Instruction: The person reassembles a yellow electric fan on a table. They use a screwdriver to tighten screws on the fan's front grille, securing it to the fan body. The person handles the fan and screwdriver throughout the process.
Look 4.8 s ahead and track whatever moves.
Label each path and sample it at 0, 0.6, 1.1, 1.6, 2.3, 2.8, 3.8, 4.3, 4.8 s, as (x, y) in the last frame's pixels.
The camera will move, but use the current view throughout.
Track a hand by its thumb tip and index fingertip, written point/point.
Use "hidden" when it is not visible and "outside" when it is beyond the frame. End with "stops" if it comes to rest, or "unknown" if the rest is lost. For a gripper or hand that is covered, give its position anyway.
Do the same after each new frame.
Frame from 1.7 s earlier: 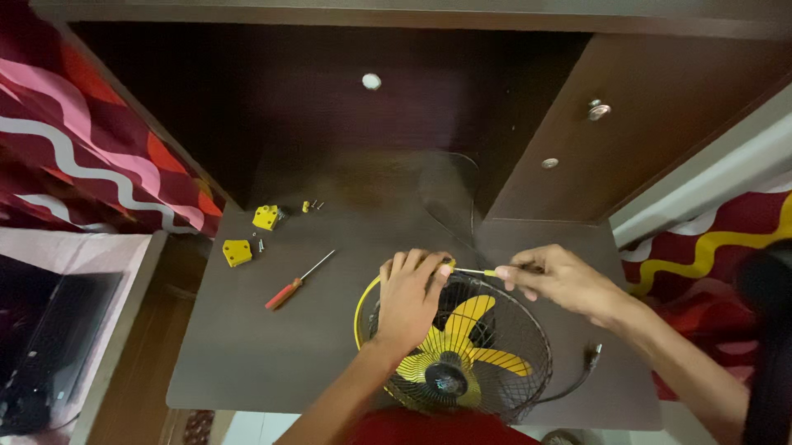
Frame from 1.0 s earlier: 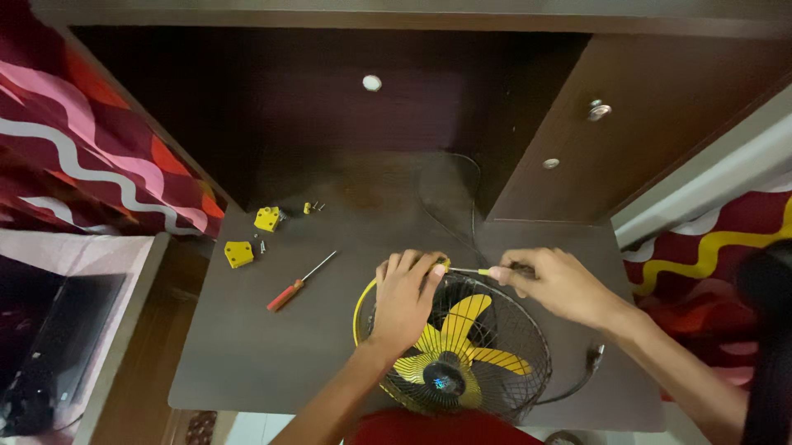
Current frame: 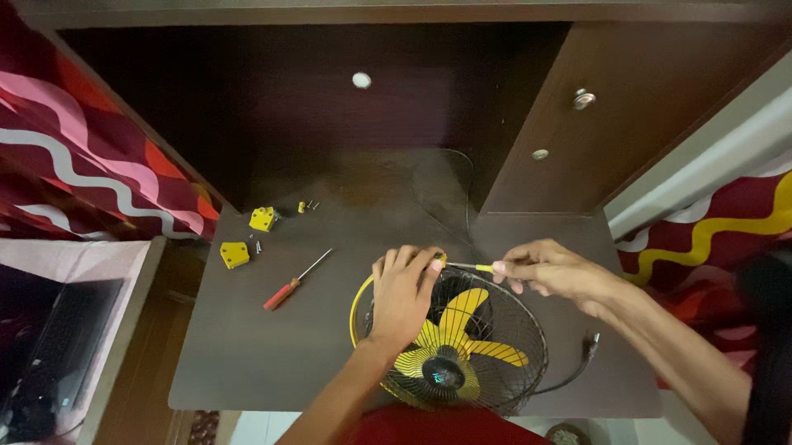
right hand: (493, 268)/(501, 287) (493, 261)/(502, 287) (488, 262)/(503, 290) (488, 265)/(498, 284) (489, 266)/(497, 258) (485, 272)/(499, 264) (486, 267)/(490, 265) (493, 265)/(500, 266) (492, 269)/(496, 269)

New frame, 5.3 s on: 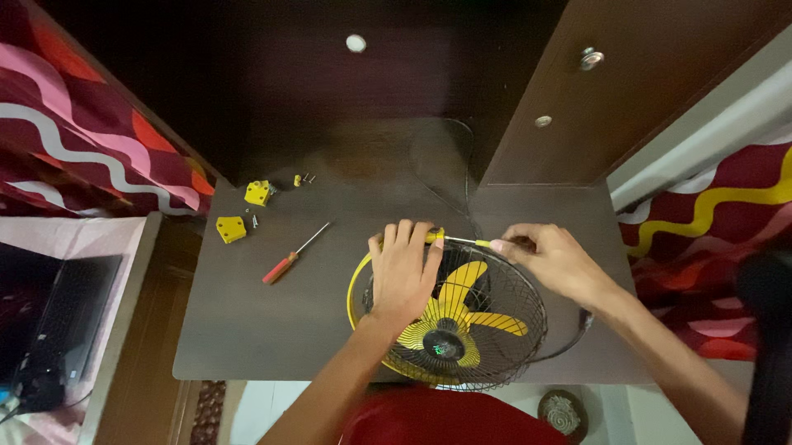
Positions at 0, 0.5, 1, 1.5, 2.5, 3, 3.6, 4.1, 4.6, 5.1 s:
right hand: (493, 246)/(501, 255) (492, 249)/(494, 250) (492, 253)/(494, 245) (491, 236)/(500, 249) (501, 235)/(496, 246) (499, 239)/(495, 237) (498, 244)/(494, 232) (498, 241)/(495, 227) (498, 227)/(505, 254) (496, 233)/(501, 249)

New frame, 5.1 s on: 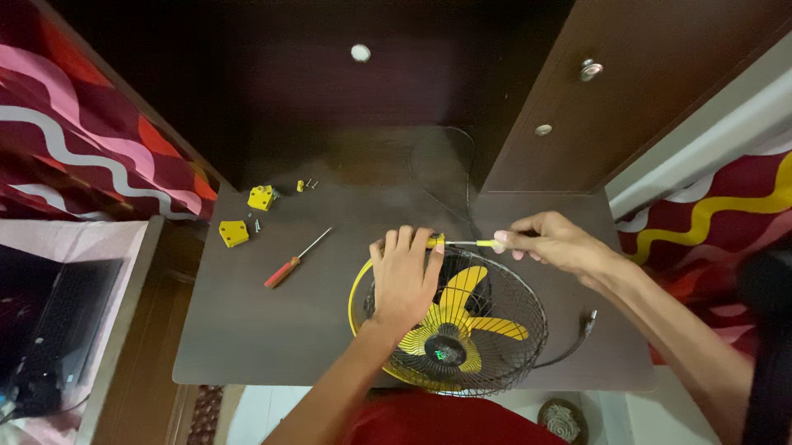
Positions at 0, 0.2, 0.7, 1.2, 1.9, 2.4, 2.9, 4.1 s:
right hand: (497, 239)/(501, 255) (497, 240)/(502, 253) (497, 242)/(497, 245) (496, 247)/(498, 241) (495, 239)/(502, 247) (502, 222)/(509, 245) (503, 231)/(504, 243) (502, 235)/(499, 237)

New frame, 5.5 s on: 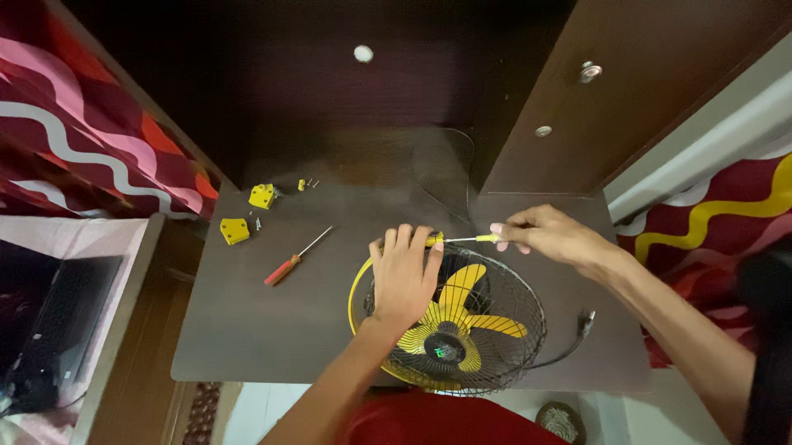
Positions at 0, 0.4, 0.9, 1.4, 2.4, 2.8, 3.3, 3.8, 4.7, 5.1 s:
right hand: (492, 227)/(505, 254) (491, 231)/(503, 249) (492, 236)/(503, 246) (493, 239)/(498, 242) (492, 241)/(497, 238) (498, 225)/(501, 249) (498, 238)/(497, 250) (501, 244)/(495, 237) stops

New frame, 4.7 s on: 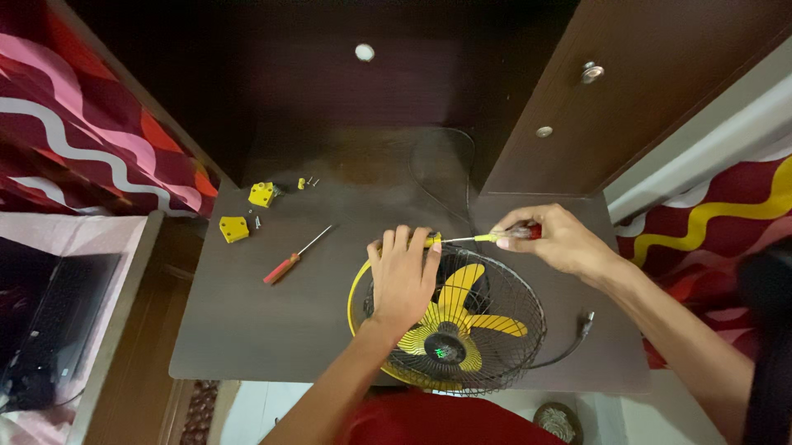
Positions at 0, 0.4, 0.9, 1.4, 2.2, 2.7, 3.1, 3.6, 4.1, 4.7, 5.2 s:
right hand: (500, 248)/(496, 240) (498, 246)/(496, 238) (495, 235)/(502, 255) (496, 247)/(498, 249) (489, 241)/(495, 251) (493, 231)/(498, 255) (492, 233)/(499, 245) (490, 241)/(494, 238) (493, 243)/(491, 238) (490, 238)/(493, 240) (490, 229)/(499, 254)

